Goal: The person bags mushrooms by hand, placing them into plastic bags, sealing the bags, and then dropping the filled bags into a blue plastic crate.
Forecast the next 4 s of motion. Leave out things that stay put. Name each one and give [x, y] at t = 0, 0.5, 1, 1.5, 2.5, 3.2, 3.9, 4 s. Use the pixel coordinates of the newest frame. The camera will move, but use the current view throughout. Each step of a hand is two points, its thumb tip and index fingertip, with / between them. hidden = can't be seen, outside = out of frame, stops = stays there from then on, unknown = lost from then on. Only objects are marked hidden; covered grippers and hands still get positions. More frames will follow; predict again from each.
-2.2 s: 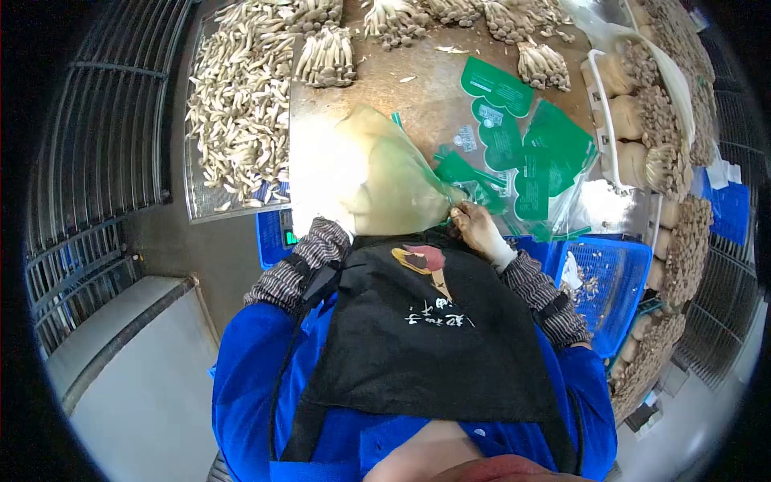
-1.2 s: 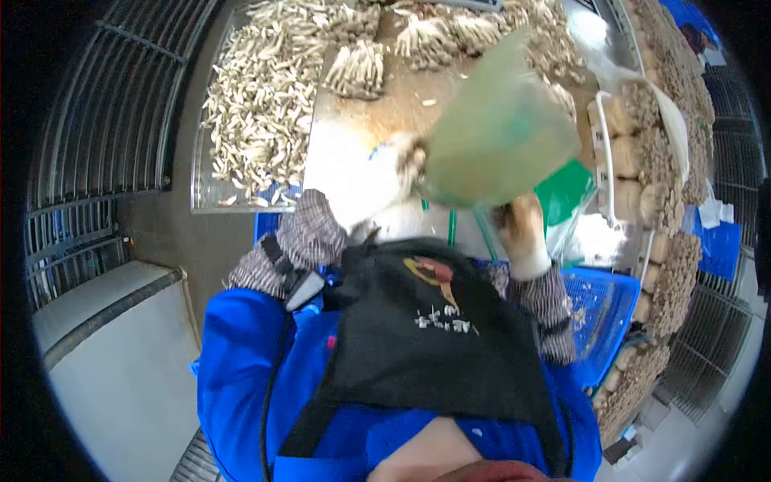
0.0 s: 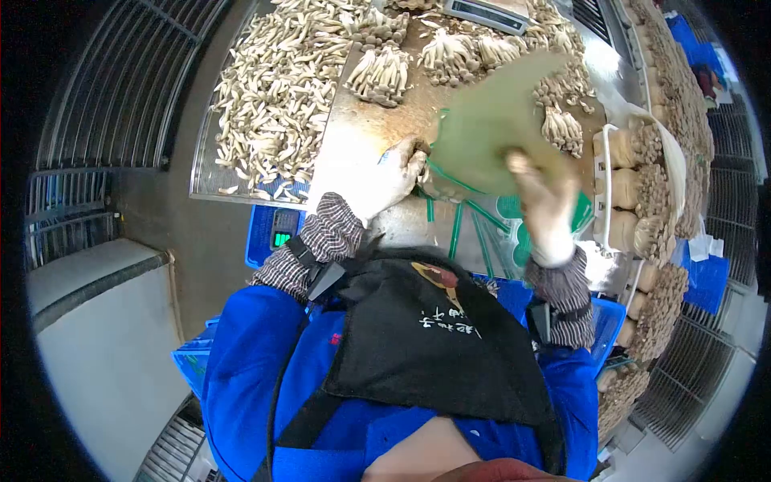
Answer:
translucent yellow-green plastic sheet: [500, 127] [542, 208] hidden hidden hidden hidden hidden hidden
green and clear zip bag: [446, 178] [449, 183] [422, 257] [294, 402] [251, 409] [241, 420] [230, 400] [229, 396]
filled bag of mushrooms: hidden hidden hidden [222, 368] [222, 368] [222, 369] [233, 354] [234, 354]
left hand: [422, 161]/[424, 150] [413, 161]/[417, 156] [406, 255]/[410, 243] [275, 401]/[268, 398] [294, 380]/[294, 378] [202, 386]/[205, 377] [213, 374]/[213, 365] [213, 369]/[215, 360]
right hand: [504, 177]/[513, 143] [562, 231]/[571, 231] [428, 256]/[419, 213] [291, 378]/[283, 380] [248, 406]/[242, 393] [236, 418]/[233, 405] [225, 403]/[224, 388] [221, 402]/[222, 383]

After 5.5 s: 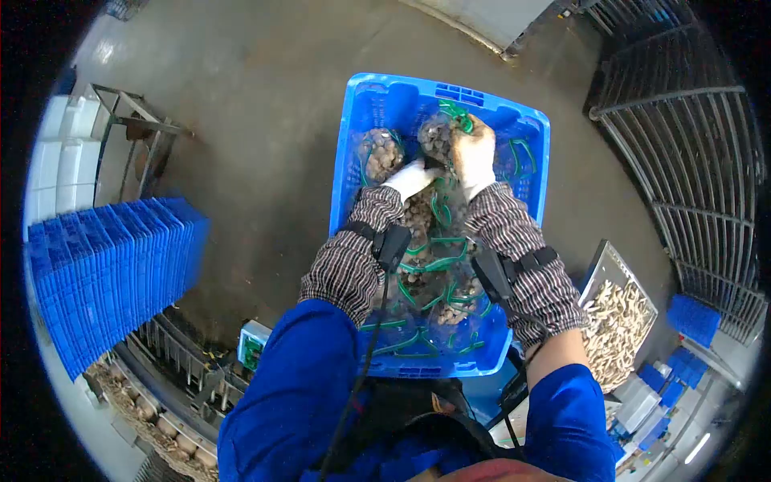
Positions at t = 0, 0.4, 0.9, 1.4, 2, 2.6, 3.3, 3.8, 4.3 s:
translucent yellow-green plastic sheet: hidden hidden outside outside outside [534, 480] [536, 448] [529, 439] [524, 440]
green and clear zip bag: [441, 139] [512, 177] hidden hidden hidden hidden hidden hidden hidden
left hand: [441, 172]/[431, 163] [445, 167]/[431, 144] [502, 168]/[498, 148] [513, 455]/[515, 448] outside [531, 474]/[532, 474] [544, 436]/[547, 434] [534, 424]/[535, 431] [527, 433]/[536, 436]
right hand: [454, 127]/[449, 122] [511, 224]/[516, 203] [490, 463]/[491, 464] outside outside outside/[507, 480] [517, 441]/[529, 438] [499, 480]/outside [527, 457]/[525, 453]

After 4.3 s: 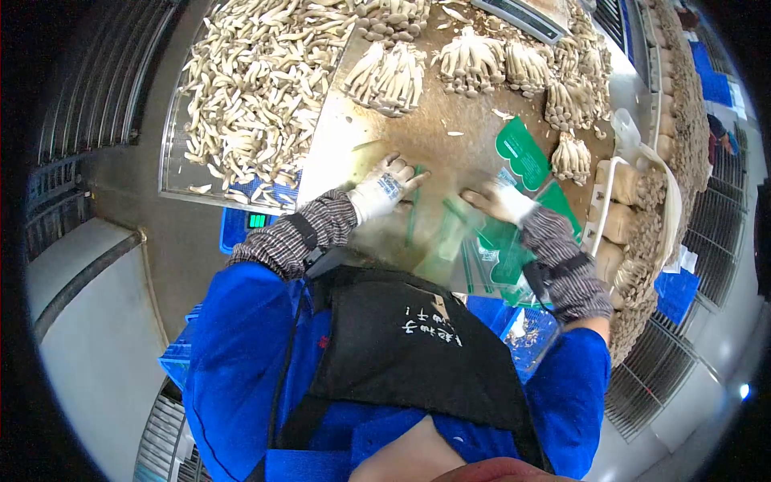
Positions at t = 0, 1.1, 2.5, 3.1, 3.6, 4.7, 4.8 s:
translucent yellow-green plastic sheet: [412, 227] [422, 232] [415, 250] [430, 239] [413, 225] [510, 323] [514, 328]
green and clear zip bag: [511, 175] [511, 175] [511, 175] [511, 175] [511, 175] [482, 225] [485, 212]
cluster of mushrooms: [385, 77] [446, 180] [438, 210] [440, 204] [426, 188] [522, 297] [520, 300]
left hand: [409, 206]/[425, 175] [446, 183]/[426, 155] [444, 209]/[434, 191] [465, 213]/[458, 204] [427, 204]/[409, 178] [463, 209]/[471, 201] [469, 214]/[487, 203]
right hand: [466, 200]/[467, 188] [456, 181]/[462, 164] [431, 205]/[437, 202] [464, 209]/[467, 194] [447, 183]/[447, 179] [547, 305]/[535, 285] [546, 312]/[535, 284]

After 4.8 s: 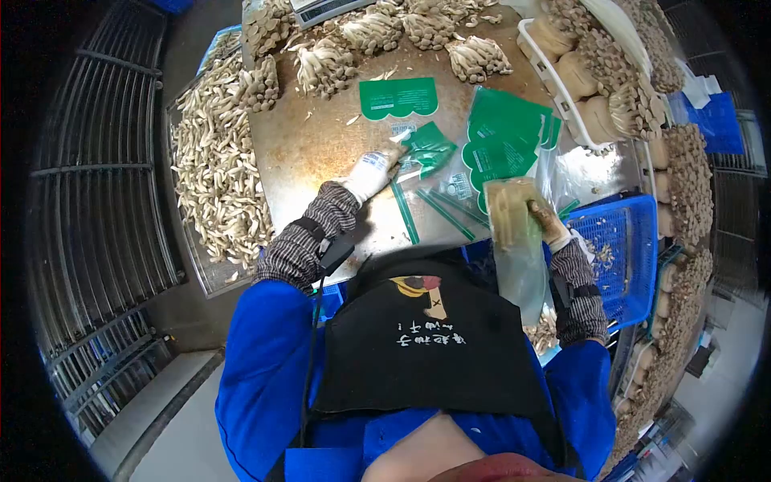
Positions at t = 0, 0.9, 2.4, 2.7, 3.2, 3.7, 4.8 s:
translucent yellow-green plastic sheet: [517, 246] [506, 248] [490, 261] [482, 243] [471, 234] [470, 240] [461, 228]
green and clear zip bag: [428, 159] [401, 152] [409, 160] [404, 160] [421, 140] [413, 139] [455, 126]
cluster of mushrooms: [511, 213] [486, 224] [474, 238] [472, 215] [458, 208] stops
left hand: [395, 169]/[405, 149] [415, 199]/[406, 186] [435, 196]/[434, 192] [440, 198]/[438, 191] [447, 192]/[440, 188] [452, 202]/[452, 193] [421, 184]/[417, 175]
right hand: [535, 205]/[516, 188] [499, 229]/[483, 198] [486, 253]/[475, 206] [480, 222]/[475, 189] [453, 221]/[465, 181] [454, 212]/[492, 166] [460, 200]/[474, 179]

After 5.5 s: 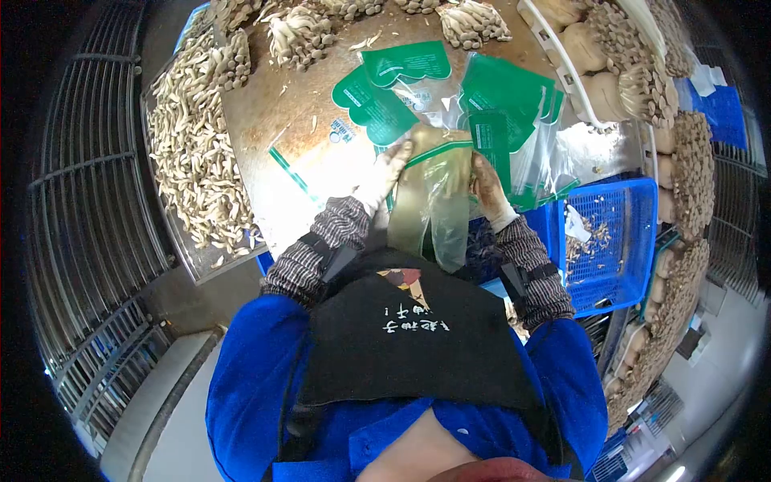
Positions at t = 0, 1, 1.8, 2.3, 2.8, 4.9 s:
translucent yellow-green plastic sheet: [431, 195] [431, 191] [429, 187] [429, 190] [423, 182] [306, 103]
green and clear zip bag: [422, 99] [442, 96] [434, 95] [443, 102] [434, 94] [302, 220]
cluster of mushrooms: [436, 164] [438, 157] [435, 157] [436, 161] [428, 150] [300, 221]
left hand: [414, 150]/[406, 139] [444, 161]/[402, 125] [402, 146]/[397, 145] [404, 149]/[399, 150] [397, 141]/[391, 138] [288, 193]/[290, 211]
right hand: [476, 156]/[464, 152] [467, 163]/[466, 159] [468, 159]/[473, 145] [469, 172]/[469, 161] [458, 149]/[450, 151] [357, 156]/[345, 135]

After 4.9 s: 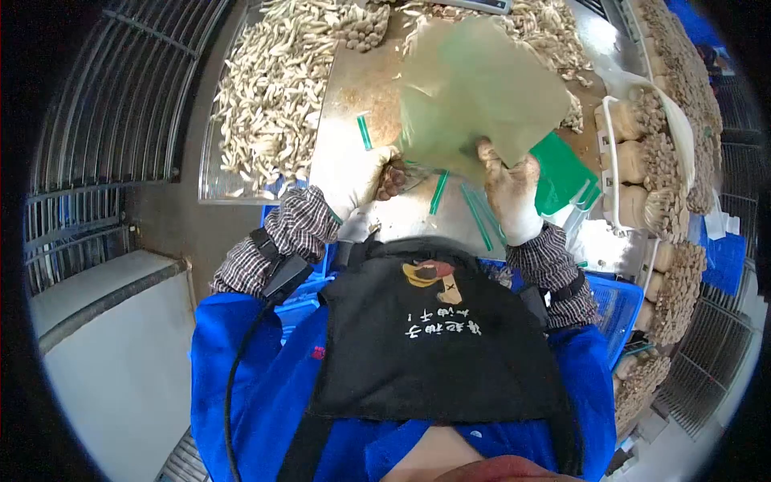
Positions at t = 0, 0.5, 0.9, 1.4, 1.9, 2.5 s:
translucent yellow-green plastic sheet: [479, 96] [512, 190] [520, 189] stops
green and clear zip bag: [398, 181] [406, 148] [406, 153] [409, 161] [426, 165] [426, 185]
cluster of mushrooms: [395, 181] [408, 145] [410, 150] [409, 163] [426, 167] [427, 187]
left hand: [397, 153]/[393, 167] [380, 161]/[381, 176] [377, 166]/[380, 181] [357, 167]/[350, 184] [366, 152]/[363, 170] [364, 184]/[365, 204]
right hand: [493, 152]/[489, 135] [546, 179]/[555, 178] [428, 125]/[435, 117] [450, 149]/[450, 136] [472, 155]/[471, 145] [467, 161]/[460, 154]

